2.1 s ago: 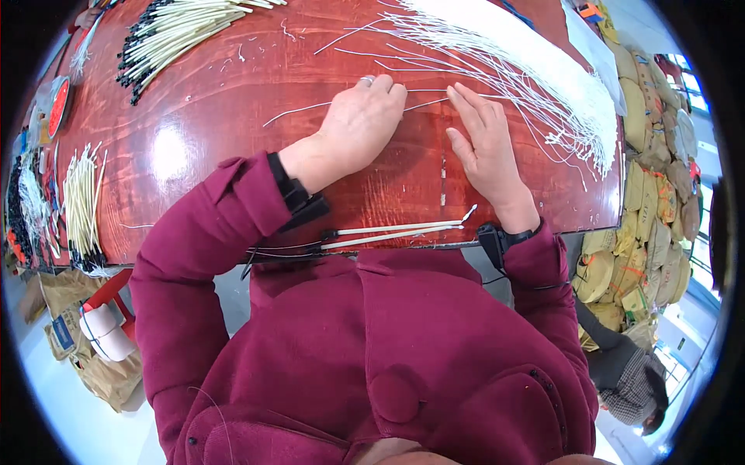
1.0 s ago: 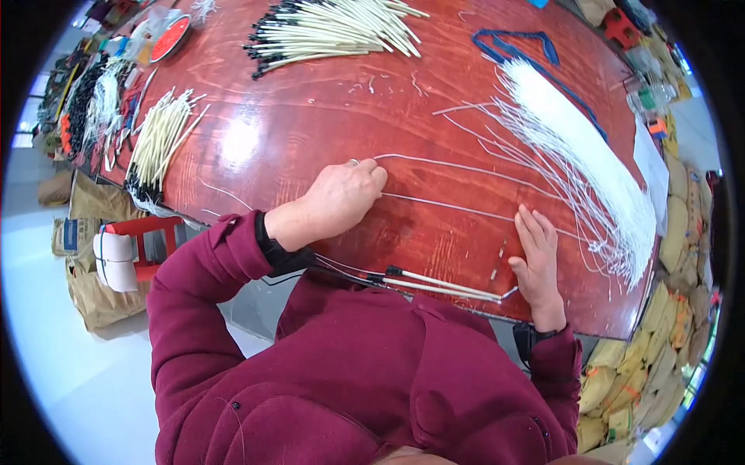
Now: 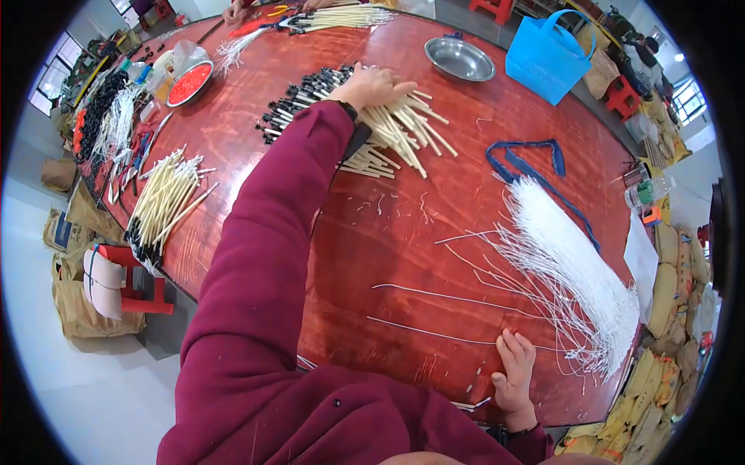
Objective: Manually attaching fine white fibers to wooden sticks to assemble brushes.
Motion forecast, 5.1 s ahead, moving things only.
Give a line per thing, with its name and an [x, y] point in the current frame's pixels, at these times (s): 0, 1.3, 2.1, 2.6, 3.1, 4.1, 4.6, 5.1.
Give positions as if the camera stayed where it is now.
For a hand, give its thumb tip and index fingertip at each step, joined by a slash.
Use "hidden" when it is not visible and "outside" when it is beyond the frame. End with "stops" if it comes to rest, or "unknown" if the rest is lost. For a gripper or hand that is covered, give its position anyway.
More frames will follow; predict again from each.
cream stick with black tip: hidden hidden [310, 271] [302, 313] [306, 315] [403, 331] [434, 371] [423, 394]
thin white fiber: [466, 341] [466, 341] [466, 341] [466, 341] [456, 338] [459, 350] [348, 338] [336, 366]
pile of black-tipped cream sticks: [355, 122] [350, 186] [331, 197] stops
left hand: [414, 92]/[404, 85] [384, 199]/[371, 176] [328, 316]/[333, 308] [331, 348]/[332, 344] [336, 350]/[337, 346] [342, 346]/[331, 340] [218, 296]/[214, 290] [376, 332]/[377, 318]
right hand: [491, 377]/[499, 343] [483, 404]/[500, 371] [477, 402]/[494, 373] [477, 392]/[496, 363] [477, 389]/[496, 362] [442, 383]/[454, 362] [461, 403]/[465, 403] [471, 406]/[481, 391]

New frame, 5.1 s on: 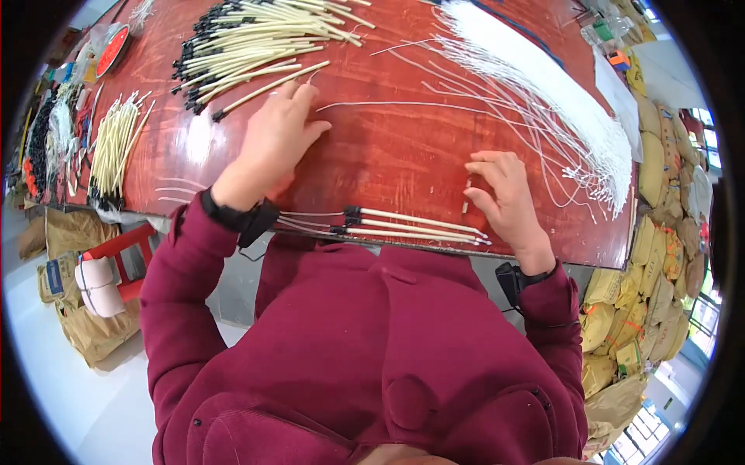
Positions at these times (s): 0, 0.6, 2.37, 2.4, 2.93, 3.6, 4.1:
cream stick with black tip: [269, 86] [269, 86] [234, 158] [235, 159] [268, 133] [375, 130] [224, 158]
thin white fiber: [436, 105] [435, 111] [403, 131] [402, 131] [409, 133] [437, 144] [394, 176]
left hand: [311, 117]/[307, 102] [312, 126]/[309, 122] [240, 152]/[239, 148] [241, 152]/[240, 147] [277, 134]/[276, 130] [291, 138]/[281, 130] [164, 159]/[157, 155]
right hand: [465, 193]/[470, 169] [460, 148]/[469, 104] [446, 176]/[460, 128] [446, 176]/[460, 128] [444, 184]/[460, 131] [434, 157]/[442, 120] [468, 194]/[474, 188]

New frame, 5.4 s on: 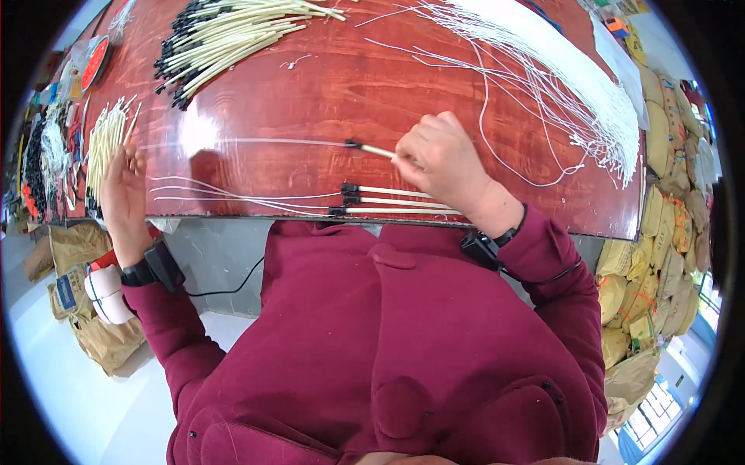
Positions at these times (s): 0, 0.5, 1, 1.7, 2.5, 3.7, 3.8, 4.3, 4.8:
cream stick with black tip: [407, 159] [417, 177] [416, 191] stops
cream stick with black tip: hidden hidden hidden hidden hidden [210, 64] [205, 67] [197, 120] [203, 142]
thin white fiber: [297, 142] [244, 161] hidden hidden [297, 182] stops
thin white fiber: [483, 116] [483, 116] [500, 98] [476, 85] [447, 92] [391, 102] stops
left hand: [116, 154]/[125, 146] [365, 159]/[367, 141] [493, 131]/[497, 123] [469, 131]/[473, 122] [289, 81]/[286, 92] [219, 45]/[224, 39] [225, 47]/[231, 40] [225, 119]/[234, 102] [233, 126]/[238, 113]
right hand: [396, 157]/[404, 152] [506, 155]/[512, 130] [496, 187]/[502, 146] [494, 184]/[498, 134] [517, 175]/[530, 119] [496, 165]/[509, 117] [496, 167]/[509, 118] [497, 166]/[508, 120] [493, 154]/[505, 110]

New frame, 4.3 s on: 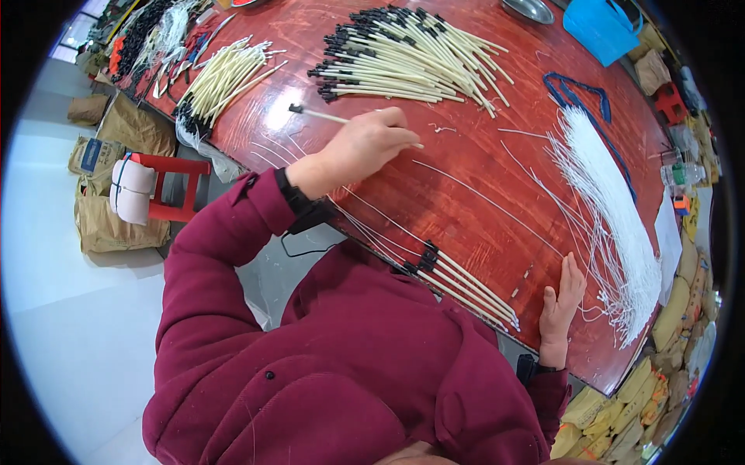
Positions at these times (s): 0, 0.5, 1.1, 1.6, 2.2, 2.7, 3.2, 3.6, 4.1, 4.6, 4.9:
cream stick with black tip: [356, 124] [342, 143] [348, 144] [352, 143] [452, 186] [460, 194] [499, 244] [496, 277] stops
thin white fiber: [506, 210] [506, 210] [504, 203] [502, 198] [520, 224] [508, 222] [412, 196] [408, 238] stops
thin white fiber: hidden hidden hidden hidden hidden hidden hidden [563, 201] [554, 223] [539, 217] [521, 207]
left hand: [398, 147]/[413, 140] [391, 153]/[400, 146] [402, 154]/[410, 148] [404, 154]/[412, 148] [489, 220]/[490, 216] [412, 177]/[404, 164] [293, 134]/[291, 123] [457, 159]/[461, 144] [494, 192]/[497, 190] [467, 180]/[467, 175] [430, 144]/[429, 134]

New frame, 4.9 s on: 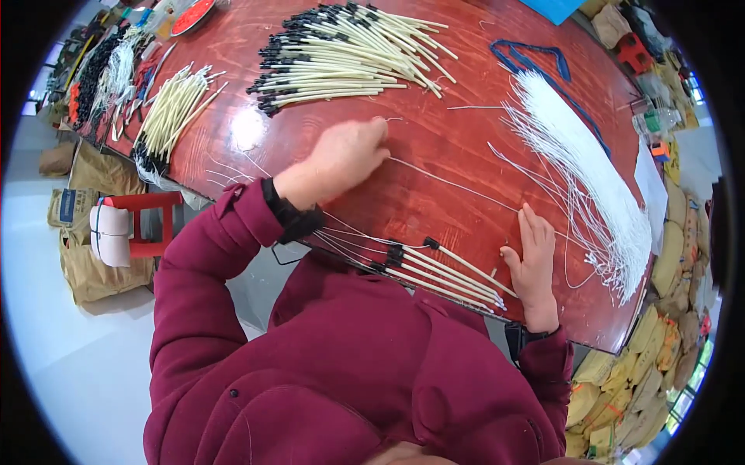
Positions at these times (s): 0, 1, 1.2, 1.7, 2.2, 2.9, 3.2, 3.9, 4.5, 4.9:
cream stick with black tip: hidden [332, 106] [320, 130] [313, 158] [356, 161] [416, 169] [426, 175] [438, 211] [435, 276] [436, 276]
thin white fiber: [483, 196] [479, 201] [479, 201] [479, 201] [482, 204] [487, 209] [492, 204] [472, 238] [369, 239] [370, 237]
left hand: [377, 143]/[375, 134] [356, 119]/[365, 111] [352, 149]/[361, 142] [353, 163]/[357, 157] unknown

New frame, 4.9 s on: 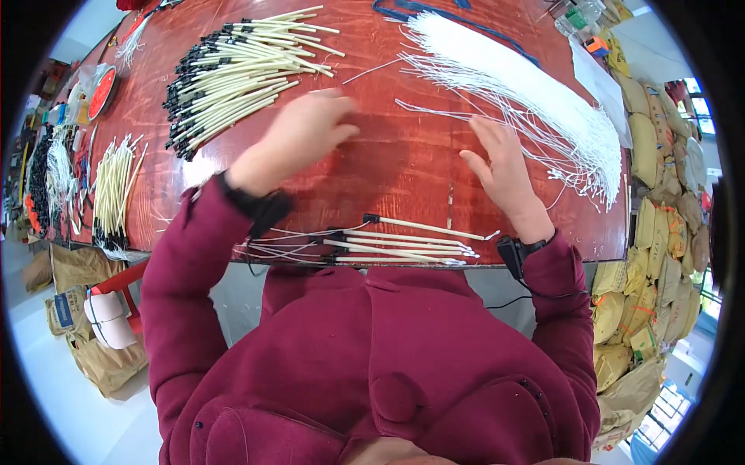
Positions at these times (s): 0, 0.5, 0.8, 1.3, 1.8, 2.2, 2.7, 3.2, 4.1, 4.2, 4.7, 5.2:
cream stick with black tip: hidden hidden hidden hidden hidden hidden hidden hidden [221, 154] [227, 166] [242, 185] [252, 185]
thin white fiber: [471, 117] [457, 127] [449, 127] [452, 132] [468, 140] [478, 152] [452, 168] [422, 172] [410, 172] [410, 172] [410, 172] [419, 173]
thin white fiber: [471, 114] [457, 125] [449, 130] [462, 131] [473, 138] [493, 148] [473, 140] stops
left hand: [347, 130]/[348, 113] [394, 119]/[390, 111] [391, 123]/[387, 116] [396, 119]/[396, 112] [403, 154]/[399, 145] [397, 154]/[395, 150] [349, 175]/[351, 169] [318, 165]/[315, 155] [253, 142]/[253, 132] [257, 152]/[256, 142] [275, 178]/[279, 172] [284, 177]/[289, 173]
right hand: [463, 155]/[470, 126] [461, 154]/[467, 135] [451, 148]/[455, 128] [450, 149]/[451, 122] [484, 169]/[486, 149] [477, 193]/[479, 172] [455, 196]/[464, 157] [448, 226]/[453, 169] [448, 219]/[452, 170] stops

